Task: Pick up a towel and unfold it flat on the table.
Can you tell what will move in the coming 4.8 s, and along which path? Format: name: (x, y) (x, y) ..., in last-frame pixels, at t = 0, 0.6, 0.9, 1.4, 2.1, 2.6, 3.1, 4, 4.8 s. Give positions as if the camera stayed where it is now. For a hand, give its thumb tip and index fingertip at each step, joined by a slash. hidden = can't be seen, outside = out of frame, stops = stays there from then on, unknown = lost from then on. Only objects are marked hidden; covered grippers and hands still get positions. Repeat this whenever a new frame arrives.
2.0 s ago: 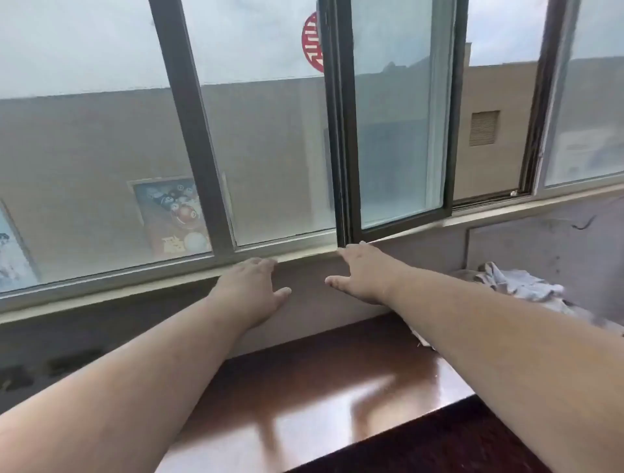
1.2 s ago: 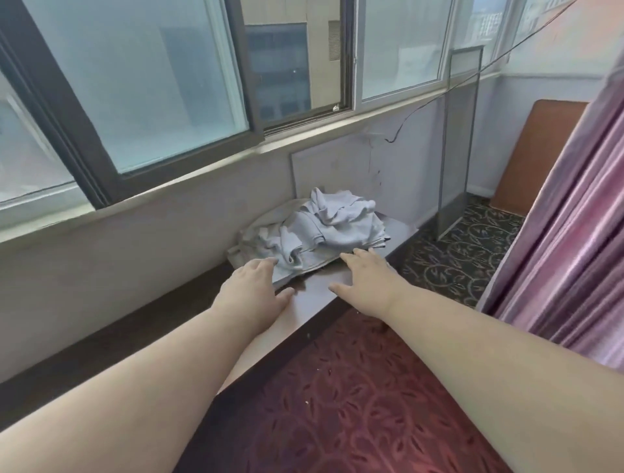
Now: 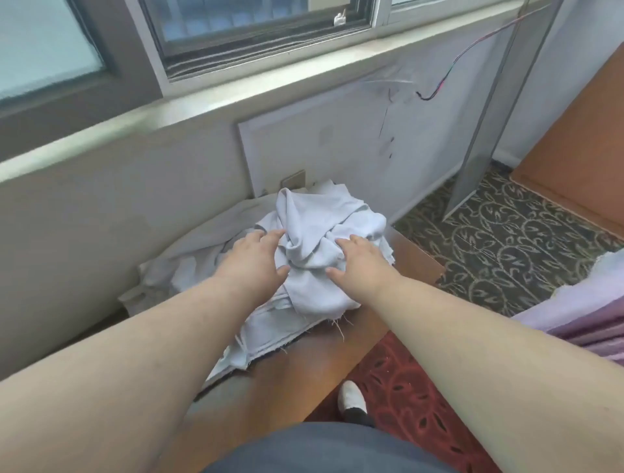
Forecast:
white towel: (315, 239) (310, 238) (312, 239) (261, 203) outside hidden hidden outside outside
left hand: (287, 262)/(280, 225) (299, 233)/(294, 208) (311, 234)/(312, 213) (263, 215)/(251, 184) outside unknown
right hand: (326, 268)/(339, 236) (318, 239)/(316, 206) (325, 231)/(312, 219) (277, 217)/(254, 195) outside unknown

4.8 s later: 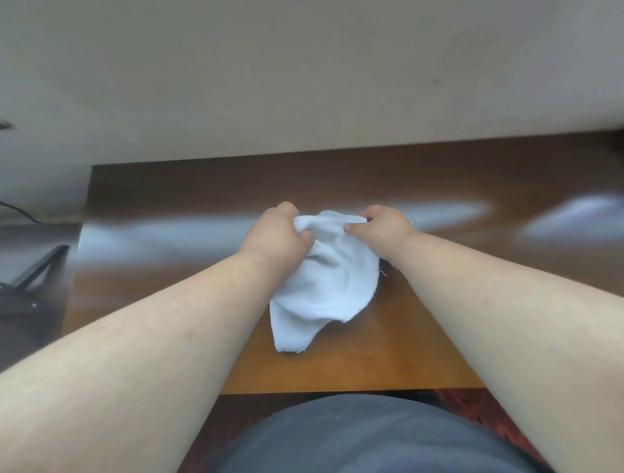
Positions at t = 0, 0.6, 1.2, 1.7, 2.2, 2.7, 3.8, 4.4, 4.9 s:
white towel: (325, 273) (364, 278) (425, 261) (454, 222) (488, 243) (465, 252) (463, 268) (490, 280) (508, 280)
left hand: (301, 230)/(297, 224) (375, 239)/(344, 246) (442, 191)/(434, 196) (480, 276)/(458, 249) (463, 184)/(483, 180) (393, 267)/(398, 258) (460, 244)/(452, 234) (498, 241)/(486, 236) (532, 231)/(530, 218)
right hand: (345, 225)/(353, 225) (428, 216)/(426, 196) (453, 276)/(450, 261) (533, 212)/(507, 213) (583, 194)/(551, 174) (508, 249)/(489, 255) (556, 227)/(550, 229) (608, 255)/(606, 254) outside

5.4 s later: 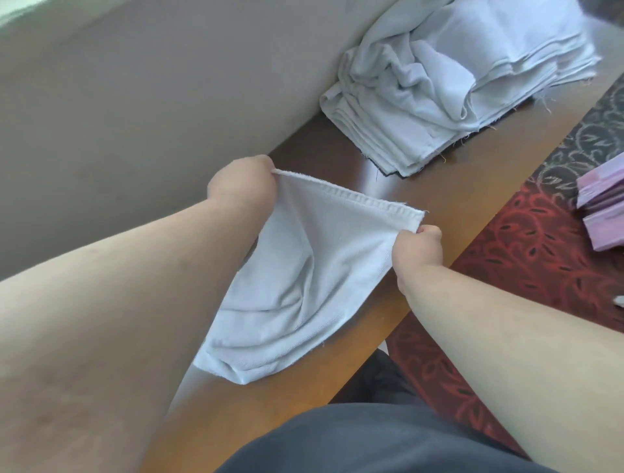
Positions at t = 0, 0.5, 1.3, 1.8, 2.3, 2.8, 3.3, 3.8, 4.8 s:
white towel: (304, 273) (348, 246) (308, 249) (279, 259) (270, 263) (263, 337) (252, 340) (250, 340) (180, 428)
left hand: (256, 178)/(268, 179) (345, 193)/(337, 172) (208, 298)/(193, 294) (234, 325)/(229, 313) (191, 359)/(199, 355) (189, 398)/(191, 383) (174, 376)/(166, 373) (194, 403)/(183, 398) outside
right hand: (408, 233)/(412, 231) (421, 218)/(429, 193) (246, 284)/(238, 263) (233, 296)/(243, 298) (234, 266)/(217, 246) (228, 345)/(236, 341) (162, 372)/(170, 362) (168, 343)/(175, 333) (64, 410)/(51, 395)

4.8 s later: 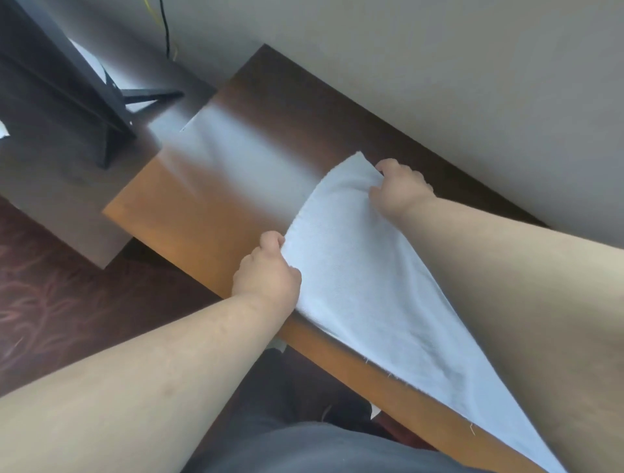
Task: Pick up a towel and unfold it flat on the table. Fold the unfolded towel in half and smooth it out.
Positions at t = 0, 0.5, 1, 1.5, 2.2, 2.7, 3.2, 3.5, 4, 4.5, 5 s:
white towel: (405, 312) (380, 296) (447, 259) (468, 286) (550, 382) (522, 317) (549, 400) (579, 428) (586, 308) (500, 255) (471, 269)
left hand: (285, 265)/(280, 241) (290, 250)/(299, 216) (326, 253)/(348, 231) (484, 315)/(507, 302) outside (596, 405)/(610, 371) outside outside outside (574, 256)/(556, 243) (435, 174)/(455, 136)
right hand: (378, 188)/(380, 168) (353, 178)/(359, 164) (370, 208)/(383, 184) (521, 357)/(551, 351) (582, 445)/(615, 436) (591, 457)/(616, 445) outside outside (623, 465)/outside (531, 387)/(553, 396) (389, 328)/(413, 325)

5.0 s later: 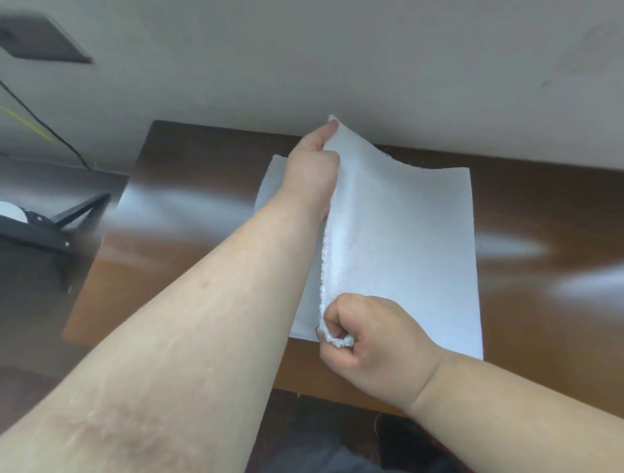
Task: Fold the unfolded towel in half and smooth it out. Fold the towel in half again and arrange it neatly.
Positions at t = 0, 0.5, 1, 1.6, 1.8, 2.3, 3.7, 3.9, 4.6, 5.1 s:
white towel: (390, 244) (340, 245) (333, 261) (341, 254) (342, 258) (353, 261) (347, 255) (352, 266) (349, 285) (351, 309)
left hand: (329, 167)/(332, 124) (257, 185)/(272, 159) (285, 207)/(294, 181) (319, 224)/(347, 204) (326, 225)/(347, 206) (343, 281)/(336, 239) (302, 278)/(296, 243) (331, 334)/(333, 291) (264, 359)/(256, 332) (240, 378)/(243, 365)
right hand: (326, 341)/(338, 332) (228, 305)/(235, 305) (322, 215)/(311, 207) (357, 260)/(383, 226) (359, 261)/(376, 233) (394, 276)/(414, 247) (403, 268)/(432, 241) (361, 326)/(380, 283) (411, 384)/(429, 342) (443, 424)/(444, 403)

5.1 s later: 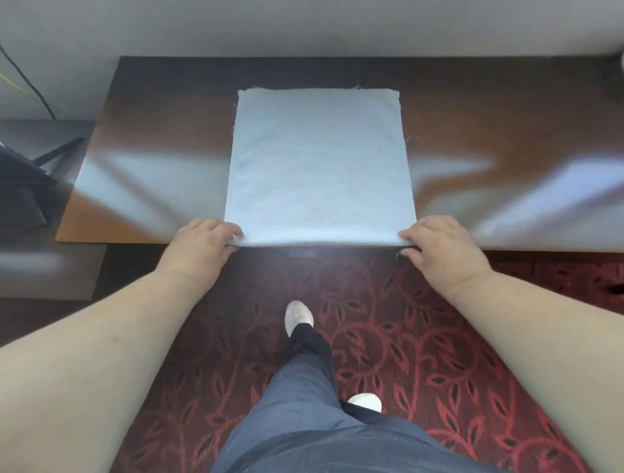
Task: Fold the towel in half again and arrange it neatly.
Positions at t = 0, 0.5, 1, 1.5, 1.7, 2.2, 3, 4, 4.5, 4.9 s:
white towel: (320, 166) (317, 144) (315, 119) (316, 126) (318, 126) (316, 110) (317, 117) (318, 122) stops
left hand: (232, 246)/(233, 237) (213, 159)/(212, 177) (222, 74)/(225, 86) (236, 77)/(233, 93) (239, 77)/(235, 89) (239, 128)/(229, 127) (235, 133)/(232, 127) (307, 123)/(296, 93) (298, 120)/(296, 99) (288, 118)/(281, 96)
right hand: (407, 254)/(406, 238) (428, 158)/(429, 159) (424, 88)/(418, 88) (402, 88)/(402, 95) (403, 90)/(406, 99) (314, 133)/(314, 118) (305, 158)/(304, 128) (329, 123)/(341, 99) (348, 114)/(362, 91) (346, 124)/(361, 104)

